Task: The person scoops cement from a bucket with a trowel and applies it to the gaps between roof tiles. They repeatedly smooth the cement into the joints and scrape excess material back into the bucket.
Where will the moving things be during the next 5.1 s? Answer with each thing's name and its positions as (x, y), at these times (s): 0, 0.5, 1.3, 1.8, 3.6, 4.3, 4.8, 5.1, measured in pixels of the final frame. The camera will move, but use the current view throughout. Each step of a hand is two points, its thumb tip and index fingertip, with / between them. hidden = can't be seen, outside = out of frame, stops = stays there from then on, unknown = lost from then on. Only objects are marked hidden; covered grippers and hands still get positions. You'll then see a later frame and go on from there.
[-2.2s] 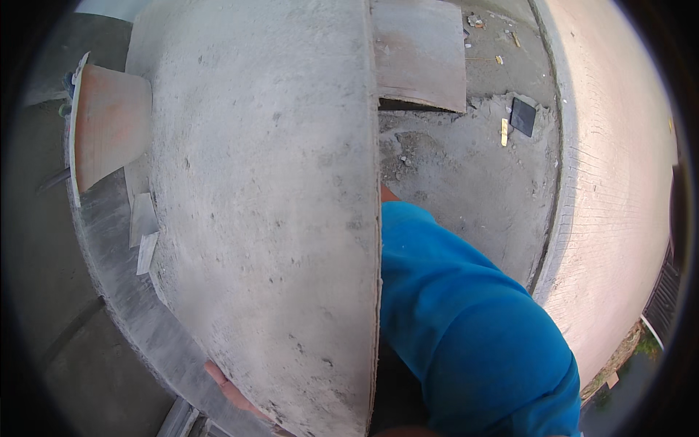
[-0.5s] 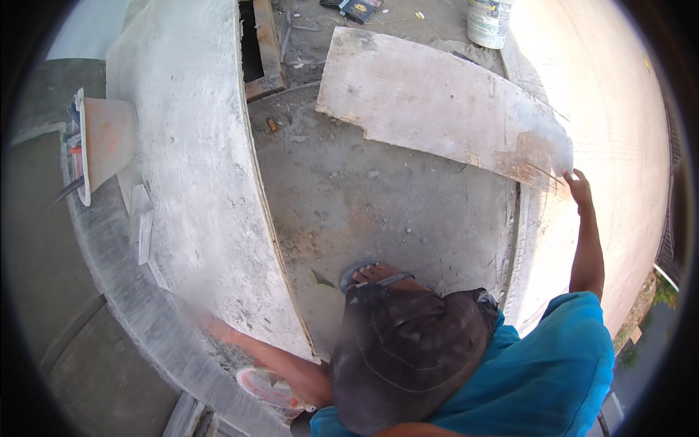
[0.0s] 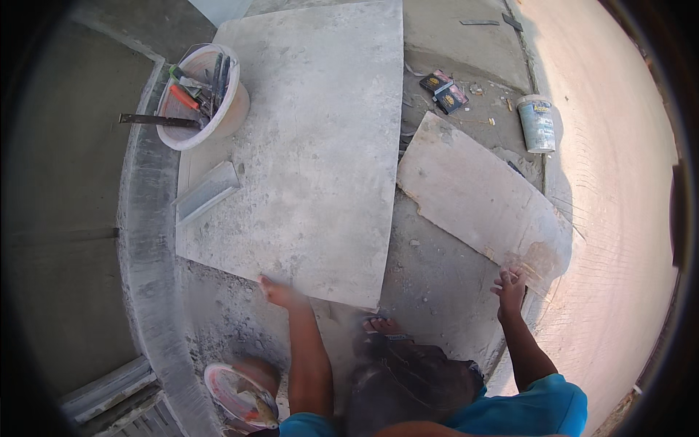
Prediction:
narrow stained plywood board: (484, 202) (486, 192) (374, 117) (170, 317) (222, 327) (228, 319) stops
short flat metal strip: hidden (280, 275) (225, 400) (236, 416) stops
white and orange bucket of dry cement: (242, 393) (242, 393) (242, 393) (245, 389) (304, 380) (300, 382) (286, 374) (281, 378)
brownish bucket of wet mortar: hidden (246, 434) (246, 434) (246, 434) outside outside stops
wooden-handled trowel: (257, 402) (257, 402) (257, 402) (257, 402) (257, 402) (257, 402) (285, 418) (267, 412)
left hand: (258, 275)/(263, 270) (273, 278)/(256, 275) (230, 415)/(237, 418) (270, 403)/(274, 397) outside outside/(314, 428) (279, 429)/(282, 422) (262, 423)/(264, 420)
right hand: (502, 270)/(507, 267) (521, 247)/(512, 250) (564, 129)/(542, 108) (185, 325)/(192, 323) (222, 350)/(227, 339) (233, 384)/(230, 374) outside/(295, 431) outside/(280, 433)

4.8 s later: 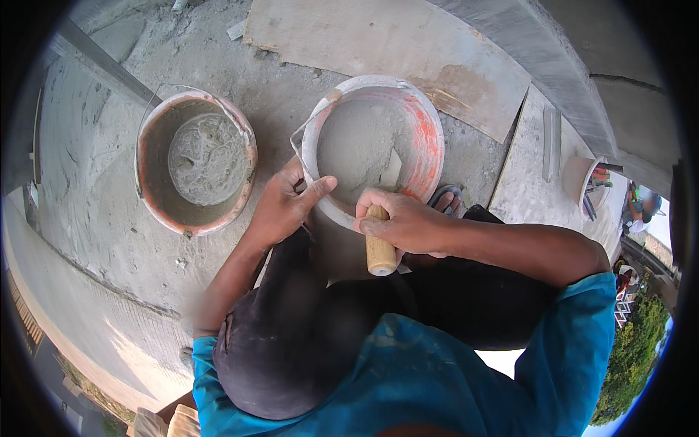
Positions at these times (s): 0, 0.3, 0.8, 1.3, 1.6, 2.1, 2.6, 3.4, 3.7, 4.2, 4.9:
white and orange bucket of dry cement: (372, 153) (351, 137) (339, 152) (341, 121) (358, 77) (399, 68) (361, 70) (407, 45) (380, 50) (385, 54) (388, 41)
wooden-handled trowel: (382, 202) (420, 186) (427, 153) (507, 76) (541, 71) (522, 79) (561, 86) (519, 80) (562, 67) hidden (544, 52)
left hand: (328, 177)/(325, 168) (296, 116)/(296, 116) (303, 167)/(293, 148) (300, 145)/(297, 132) (357, 125)/(333, 105) (414, 104)/(378, 70) (366, 109)/(335, 80) (421, 78)/(387, 47) (389, 79)/(360, 55) (365, 82)/(342, 61) (377, 61)/(354, 38)
right hand: (360, 230)/(363, 224) (429, 248)/(422, 237) (468, 204)/(450, 176) (548, 96)/(546, 74) (583, 87)/(581, 64) (561, 94)/(561, 77) (607, 81)/(590, 64) (556, 98)/(556, 79) (608, 101)/(607, 77) unknown

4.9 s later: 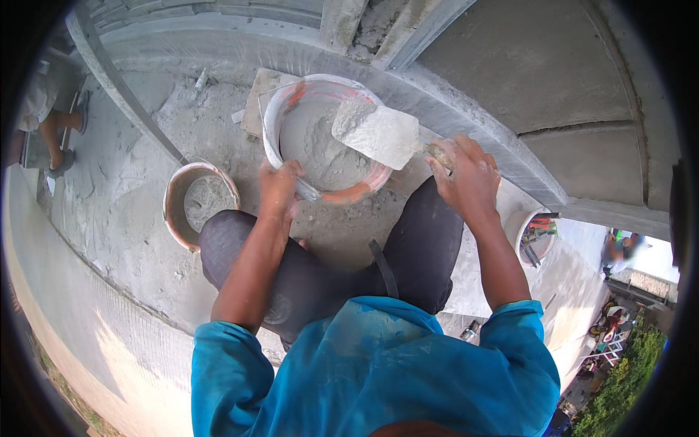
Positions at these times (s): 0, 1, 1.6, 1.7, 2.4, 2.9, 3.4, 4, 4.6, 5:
white and orange bucket of dry cement: (330, 139) (439, 114) (295, 194) (284, 206) outside (223, 110) hidden hidden hidden hidden
wooden-handled trowel: (407, 144) (549, 167) (592, 49) hidden hidden hidden hidden hidden hidden hidden
left hand: (298, 168)/(291, 151) (347, 304)/(282, 189) (220, 319)/(203, 279) (204, 332)/(188, 290) unknown
right hand: (434, 162)/(439, 148) (587, 203)/(588, 165) (625, 61)/(599, 62) unknown

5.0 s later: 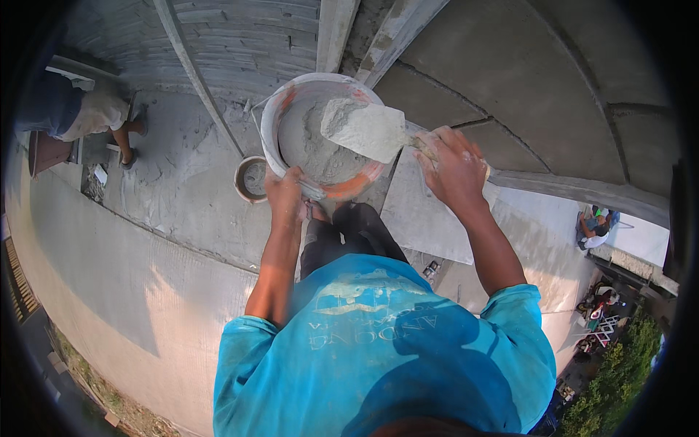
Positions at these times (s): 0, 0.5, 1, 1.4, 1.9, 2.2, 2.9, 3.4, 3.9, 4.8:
white and orange bucket of dry cement: (324, 137) (313, 148) (333, 146) (314, 155) (311, 171) (331, 155) (321, 148) (322, 157) (343, 145) (311, 156)
wooden-handled trowel: (395, 135) outside (384, 145) (411, 152) (488, 30) (405, 165) (439, 126) hidden (394, 142) (440, 141)
left hand: (298, 174)/(288, 154) (286, 184)/(276, 164) (299, 178)/(286, 151) (284, 192)/(274, 169) (287, 205)/(274, 182) (303, 193)/(289, 166) (295, 190)/(280, 167) (290, 194)/(277, 169) (310, 183)/(299, 154) (288, 195)/(271, 170)
right hand: (422, 157)/(426, 142) (505, 32)/(502, 29) (409, 157)/(412, 145) (454, 165)/(455, 142) (515, 62)/(515, 54) (434, 170)/(434, 157) (484, 151)/(488, 130) (586, 10)/(585, 17) (423, 155)/(427, 143) (492, 138)/(491, 114)

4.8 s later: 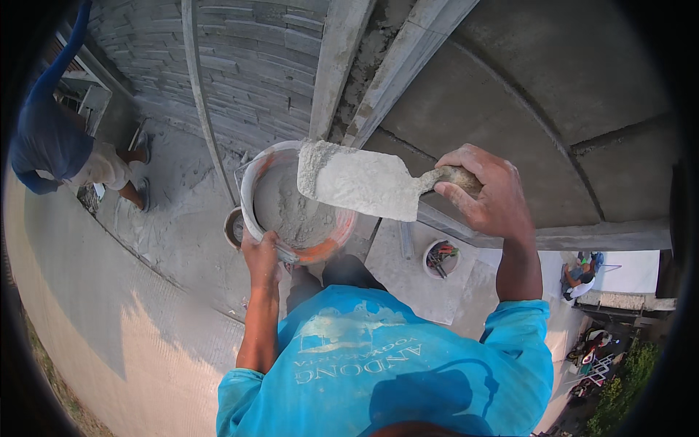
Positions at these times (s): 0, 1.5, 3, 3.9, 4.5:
white and orange bucket of dry cement: (298, 202) (307, 209) (300, 217) (325, 196) (292, 199)
wooden-handled trowel: (399, 188) (439, 165) (462, 53) (385, 198) (461, 76)
left hand: (275, 232)/(263, 210) (274, 238)/(264, 213) (276, 248)/(261, 223) (296, 229)/(281, 201) (259, 228)/(251, 205)
right hand: (441, 183)/(442, 165) (481, 166)/(475, 146) (508, 62)/(502, 65) (410, 210)/(413, 196) (504, 81)/(499, 87)

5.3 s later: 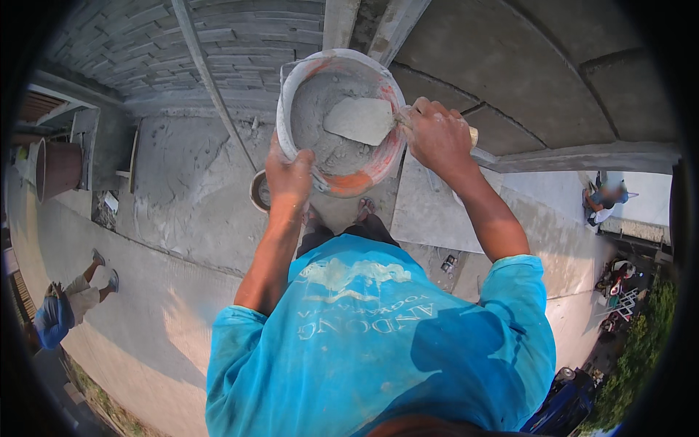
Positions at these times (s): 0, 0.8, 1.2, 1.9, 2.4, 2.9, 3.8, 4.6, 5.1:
white and orange bucket of dry cement: (342, 122) (339, 144) (349, 134) (359, 130) (339, 139) (346, 137) (291, 144) (243, 139) (233, 143)
wooden-handled trowel: (386, 121) hidden (471, 81) (443, 114) outside outside (330, 166) hidden hidden
left hand: (308, 155)/(293, 125) (311, 189)/(295, 167) (320, 172)/(298, 146) (334, 167)/(311, 141) (313, 179)/(292, 157) (316, 176)/(298, 151) (255, 165)/(250, 135) (207, 164)/(205, 143) (199, 175)/(194, 151)

